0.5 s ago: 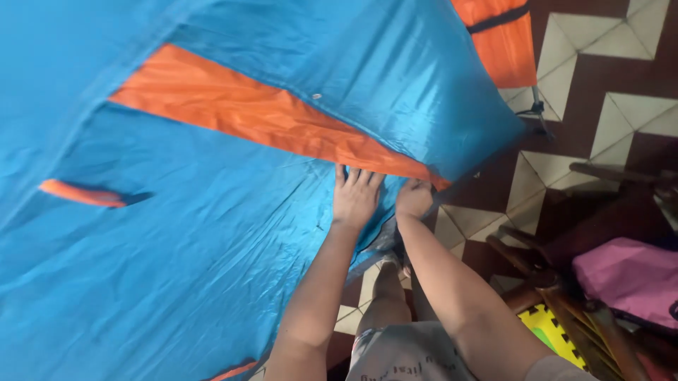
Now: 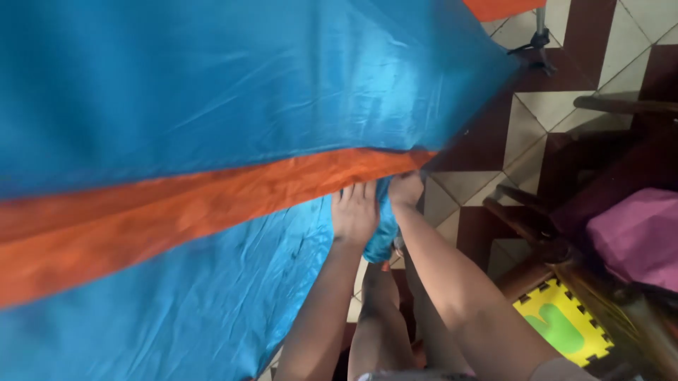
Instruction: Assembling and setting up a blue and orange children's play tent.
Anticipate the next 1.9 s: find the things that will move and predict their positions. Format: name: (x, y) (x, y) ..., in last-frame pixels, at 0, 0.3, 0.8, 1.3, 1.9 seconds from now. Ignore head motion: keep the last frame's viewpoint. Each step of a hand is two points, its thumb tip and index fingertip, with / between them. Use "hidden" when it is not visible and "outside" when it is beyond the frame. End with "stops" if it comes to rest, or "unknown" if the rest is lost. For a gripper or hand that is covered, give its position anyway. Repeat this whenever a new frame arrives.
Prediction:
blue and orange play tent: (228, 159) (262, 159) (296, 137) (320, 129) (346, 121)
left hand: (375, 195)/(370, 170) (412, 165)/(390, 150) (429, 147)/(418, 147) (435, 143)/(430, 151) (442, 150)/(434, 136)
right hand: (401, 164)/(406, 162) (402, 158)/(408, 157) (418, 156)/(418, 162) (407, 166)/(408, 164) (436, 166)/(437, 166)

